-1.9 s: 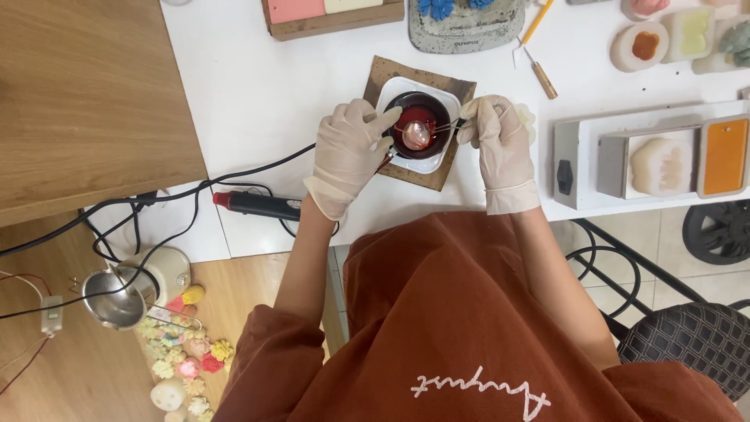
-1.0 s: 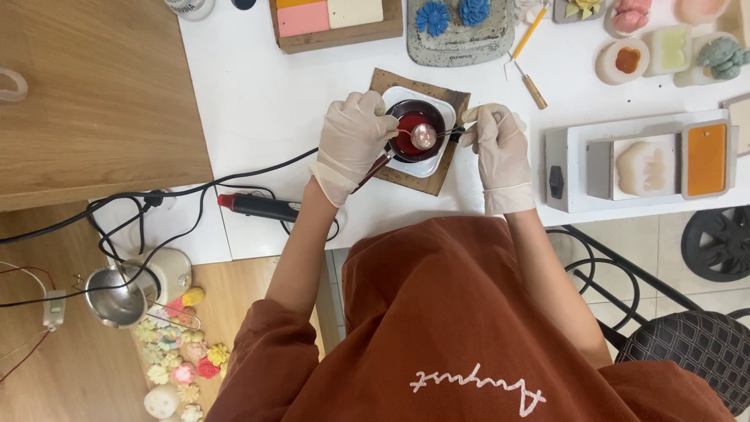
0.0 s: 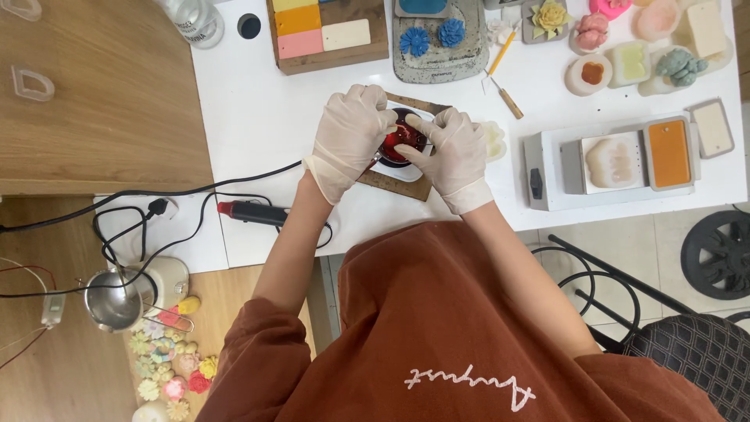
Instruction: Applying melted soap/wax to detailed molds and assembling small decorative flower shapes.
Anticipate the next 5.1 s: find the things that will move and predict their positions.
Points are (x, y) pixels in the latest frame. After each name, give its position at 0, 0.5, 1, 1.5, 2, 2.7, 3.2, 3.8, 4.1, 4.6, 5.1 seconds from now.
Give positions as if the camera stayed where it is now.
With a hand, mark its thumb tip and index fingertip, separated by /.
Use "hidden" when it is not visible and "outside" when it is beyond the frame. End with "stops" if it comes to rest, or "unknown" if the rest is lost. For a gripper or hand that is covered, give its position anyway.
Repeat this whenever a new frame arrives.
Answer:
thin wax-coated wick: (400, 125) (401, 126) (402, 130) (401, 128) (405, 127) (406, 134) (406, 136) (406, 143) (407, 144) (408, 140) (411, 134)
left hand: (394, 131)/(385, 126) (392, 127)/(386, 124) (389, 134)/(375, 132) (383, 145)/(382, 110) (398, 141)/(394, 135) (395, 146)/(381, 141) (389, 143)/(383, 142) (398, 144)/(393, 141) (392, 147)/(386, 143) (391, 148)/(386, 145) (395, 142)/(391, 139)
right hand: (401, 151)/(412, 120) (401, 139)/(407, 124) (412, 140)/(416, 132) (415, 139)/(421, 130) (416, 133)/(418, 122) (420, 135)/(425, 125) (427, 135)/(430, 126) (412, 153)/(411, 139) (417, 154)/(419, 142) (422, 148)/(424, 137) (427, 139)/(430, 130)

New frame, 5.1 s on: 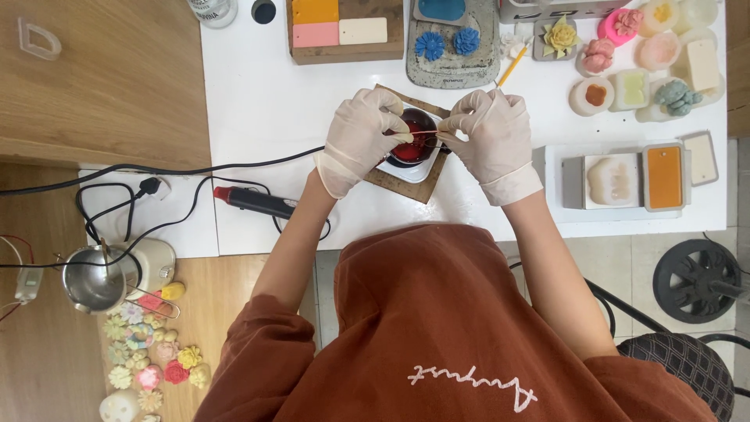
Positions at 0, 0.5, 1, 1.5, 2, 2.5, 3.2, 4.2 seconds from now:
thin wax-coated wick: (424, 132) (464, 124) (578, 162) (580, 190) (608, 196) (575, 199) (574, 195) (581, 188)
left hand: (407, 140)/(404, 136) (444, 129)/(441, 124) (504, 168)/(519, 133) (575, 195)/(581, 180) (600, 201)/(594, 190) (532, 196)/(538, 193) (542, 190)/(542, 182) (555, 197)/(558, 191)
right hand: (439, 139)/(444, 130) (482, 135)/(488, 124) (579, 170)/(597, 164) (595, 200)/(611, 195) (637, 204)/(648, 192) (620, 199)/(622, 191) (618, 197)/(624, 189) (629, 196)/(632, 181)

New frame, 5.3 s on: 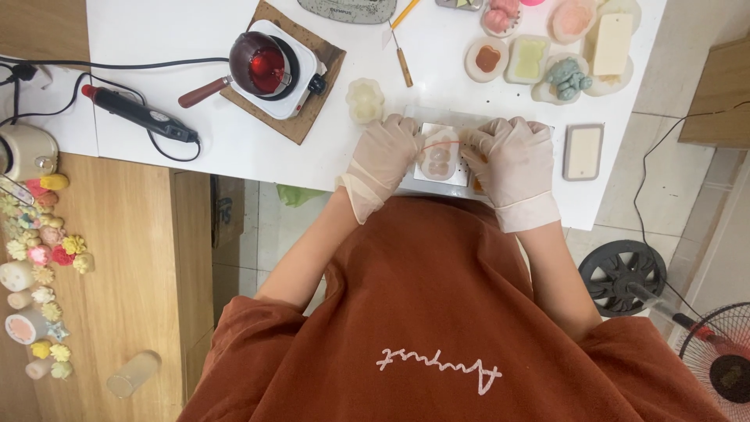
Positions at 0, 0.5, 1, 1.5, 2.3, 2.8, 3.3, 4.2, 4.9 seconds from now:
small melting pot with wooden handle: (260, 64) (260, 64) (260, 64) (260, 64) (251, 60) (253, 61) (232, 52) (206, 60) (249, 58)
left hand: (402, 147)/(407, 143) (402, 155)/(405, 125) (269, 121)/(304, 103) (169, 78)/(127, 44) (223, 75)/(187, 50) (223, 78)/(193, 55) (199, 66)/(164, 47) (190, 94)/(211, 80) (225, 81)/(197, 59)
right hand: (464, 149)/(467, 135) (486, 152)/(475, 122) (398, 123)/(381, 119) (246, 114)/(258, 63) (251, 123)/(248, 75) (260, 144)/(253, 98) (267, 65)/(231, 82) (275, 84)/(264, 95) (275, 96)/(251, 73)

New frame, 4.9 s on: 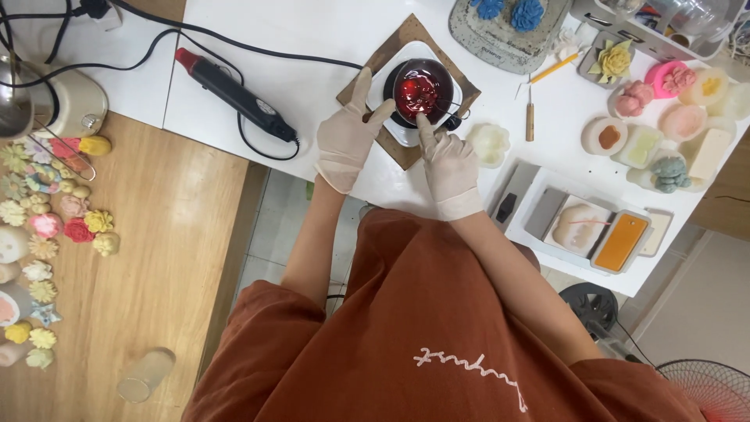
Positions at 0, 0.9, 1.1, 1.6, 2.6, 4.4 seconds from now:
left hand: (391, 108)/(359, 71) (390, 112)/(365, 67) (386, 127)/(395, 101) (412, 133)/(394, 92) (404, 147)/(401, 111) (566, 229)/(551, 231)
right hand: (432, 135)/(423, 110) (463, 136)/(463, 114) (490, 110)/(478, 100) (448, 57)/(452, 33) (428, 52)/(426, 37) outside

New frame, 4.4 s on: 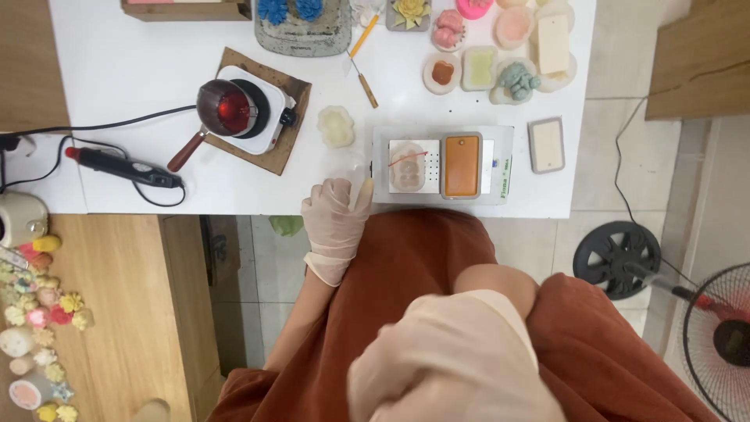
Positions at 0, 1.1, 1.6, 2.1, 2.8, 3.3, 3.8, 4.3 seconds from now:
left hand: (366, 185)/(349, 191) (518, 390)/(451, 304) (371, 225)/(341, 146) (390, 227)/(368, 140) (387, 209)/(368, 123) stops
right hand: (393, 405)/(417, 412) (474, 245)/(482, 238) (433, 217)/(435, 210) (418, 220)/(427, 207) (595, 170)/(570, 188) (557, 151)/(532, 132) (559, 139)/(530, 119) (685, 159)/(647, 110)

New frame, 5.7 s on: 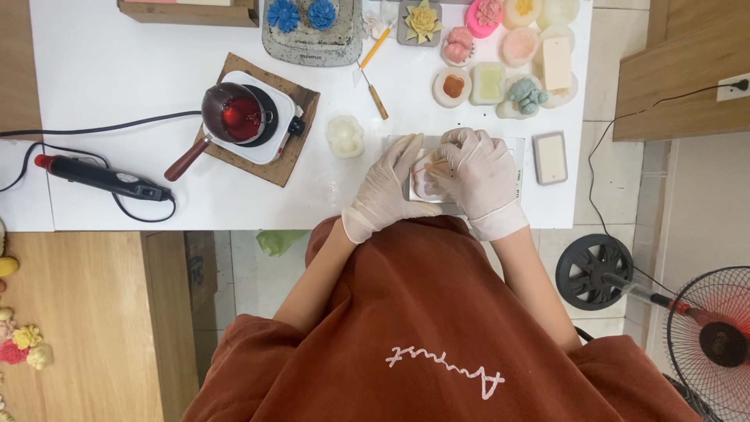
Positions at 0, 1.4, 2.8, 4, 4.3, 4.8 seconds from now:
thin wax-coated wick: (428, 165) hidden (439, 176) stops
left hand: (438, 212)/(418, 135) (241, 108)/(240, 105) (387, 199)/(389, 184) (340, 156)/(308, 123) (338, 157)/(313, 124) (314, 219)/(311, 203)
right hand: (431, 173)/(441, 159) (454, 217)/(438, 180) (418, 256)/(384, 209) outside/(218, 306) outside/(353, 202) (444, 47)/(438, 19)

